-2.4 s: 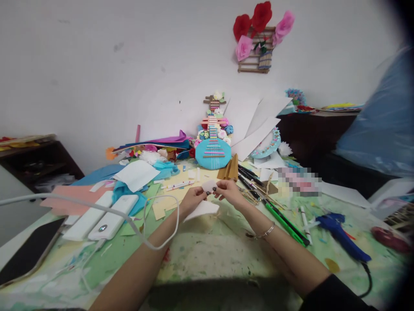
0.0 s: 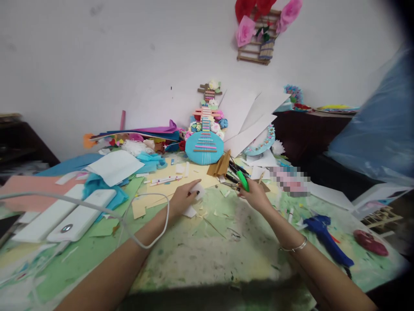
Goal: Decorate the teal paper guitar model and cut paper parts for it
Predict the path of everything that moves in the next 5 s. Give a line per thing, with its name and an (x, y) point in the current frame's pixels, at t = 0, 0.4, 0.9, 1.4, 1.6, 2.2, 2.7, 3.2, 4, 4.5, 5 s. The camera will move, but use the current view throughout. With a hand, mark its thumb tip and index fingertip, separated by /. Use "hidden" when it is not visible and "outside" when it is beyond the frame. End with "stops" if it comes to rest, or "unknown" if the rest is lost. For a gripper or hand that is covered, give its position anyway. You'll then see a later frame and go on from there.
green utility knife: (243, 180) (225, 188) (221, 192) (219, 194) (219, 194) (219, 193) (218, 194) (217, 195) (214, 199) stops
left hand: (195, 192)/(201, 182) (203, 189)/(206, 189) (199, 185)/(201, 184) stops
right hand: (239, 189)/(238, 187) (222, 189)/(226, 191) (219, 199)/(218, 191) (217, 197)/(212, 186) (217, 197)/(213, 186) (217, 197)/(212, 187) (216, 198)/(211, 188) (216, 199)/(211, 188) (212, 203)/(211, 188) (214, 200)/(211, 187) (214, 200)/(211, 188)

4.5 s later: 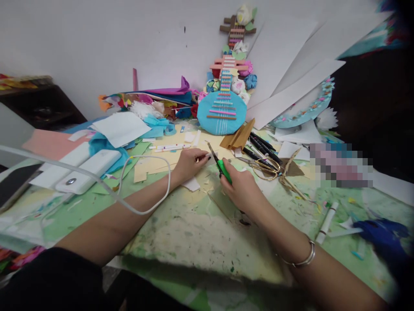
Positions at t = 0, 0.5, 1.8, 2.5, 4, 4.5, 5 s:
right hand: (223, 176)/(222, 160) (223, 176)/(221, 161) (222, 178)/(224, 162) (222, 179)/(223, 163) (220, 176)/(222, 164) (222, 179)/(223, 167) (223, 182)/(223, 172)

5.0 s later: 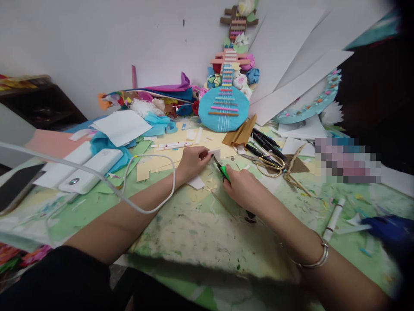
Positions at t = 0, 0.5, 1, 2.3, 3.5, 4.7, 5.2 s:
green utility knife: (225, 173) (225, 174) (225, 174) (236, 181) (235, 164) (252, 154) (247, 160)
small white paper piece: (215, 155) (215, 154) (215, 155) (206, 148) (214, 156) (211, 159) (226, 175)
left hand: (211, 154)/(210, 158) (211, 154)/(210, 157) (211, 154)/(210, 156) (207, 146)/(204, 146) (218, 163)/(217, 159) (215, 158)/(214, 161) (229, 170)/(226, 174)
right hand: (227, 180)/(227, 170) (227, 179)/(227, 172) (228, 180)/(226, 177) (232, 174)/(226, 174) (232, 170)/(233, 167) (248, 157)/(251, 161) (230, 168)/(232, 169)

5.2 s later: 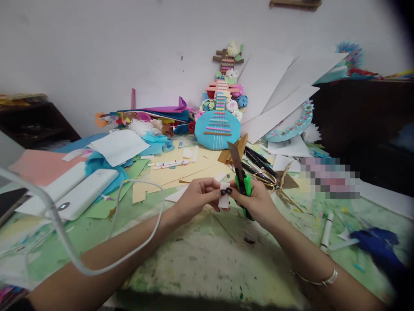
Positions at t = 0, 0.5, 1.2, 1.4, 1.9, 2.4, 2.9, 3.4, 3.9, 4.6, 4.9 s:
green utility knife: (243, 181) (251, 179) (238, 190) (232, 193) (230, 198) (229, 199) (228, 200) stops
small white paper piece: (224, 195) (223, 196) (208, 181) stops
left hand: (228, 191)/(224, 194) (227, 192)/(223, 195) (209, 181)/(209, 183) (207, 182)/(207, 183) stops
right hand: (228, 189)/(229, 189) (234, 188)/(237, 189) (235, 195)/(231, 193) (231, 198)/(228, 194) (228, 202)/(221, 181) (227, 203)/(219, 183) (226, 202)/(218, 183) (223, 202)/(216, 183) stops

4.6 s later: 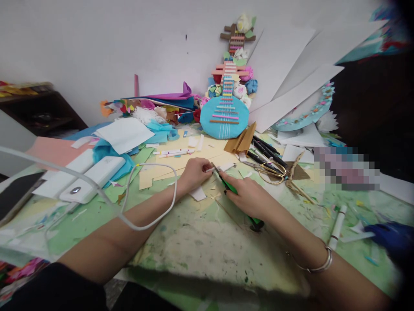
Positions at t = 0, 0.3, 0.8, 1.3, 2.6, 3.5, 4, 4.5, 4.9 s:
green utility knife: (233, 190) (232, 190) (233, 190) (232, 190) (233, 189) (267, 283) (269, 296) outside outside
small white paper piece: (212, 169) (211, 169) (212, 169) (212, 169) (214, 169) (249, 231) (250, 232) (251, 244) (255, 242)
left hand: (211, 171)/(213, 172) (210, 171)/(212, 172) (210, 171)/(213, 173) (211, 171)/(213, 173) (212, 172)/(214, 173) (246, 234)/(246, 240) (248, 235)/(249, 238) (250, 249)/(249, 252) (251, 245)/(251, 243)
right hand: (230, 190)/(221, 171) (230, 189)/(221, 171) (230, 190)/(223, 172) (229, 190)/(221, 172) (230, 188)/(221, 170) (265, 291)/(260, 242) (266, 294)/(262, 244) outside/(267, 270) outside/(265, 269)

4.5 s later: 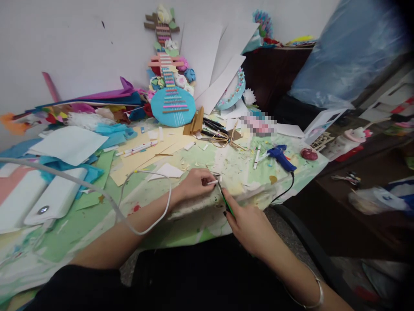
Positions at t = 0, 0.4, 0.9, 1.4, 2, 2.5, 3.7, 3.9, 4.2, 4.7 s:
green utility knife: (230, 208) (232, 209) (244, 191) (241, 161) (231, 159) (230, 160) (230, 160) (230, 160) (230, 160) (232, 156)
small white paper piece: (213, 181) (215, 179) (183, 150) (180, 147) (178, 152) (190, 143) (195, 158) (196, 157) (196, 158) (208, 151)
left hand: (214, 184)/(214, 186) (213, 181)/(214, 181) (186, 149)/(182, 148) (184, 149)/(183, 145) (178, 151)/(180, 146) (191, 147)/(190, 147) (194, 160)/(194, 161) (196, 159)/(195, 161) (196, 159)/(195, 161) (208, 154)/(208, 151)
right hand: (229, 212)/(224, 189) (229, 211)/(223, 189) (237, 184)/(235, 175) (237, 159)/(234, 156) (225, 153)/(226, 153) (225, 154)/(226, 154) (225, 155)/(226, 155) (225, 155)/(226, 156) (224, 155)/(226, 156) (221, 156)/(227, 152)

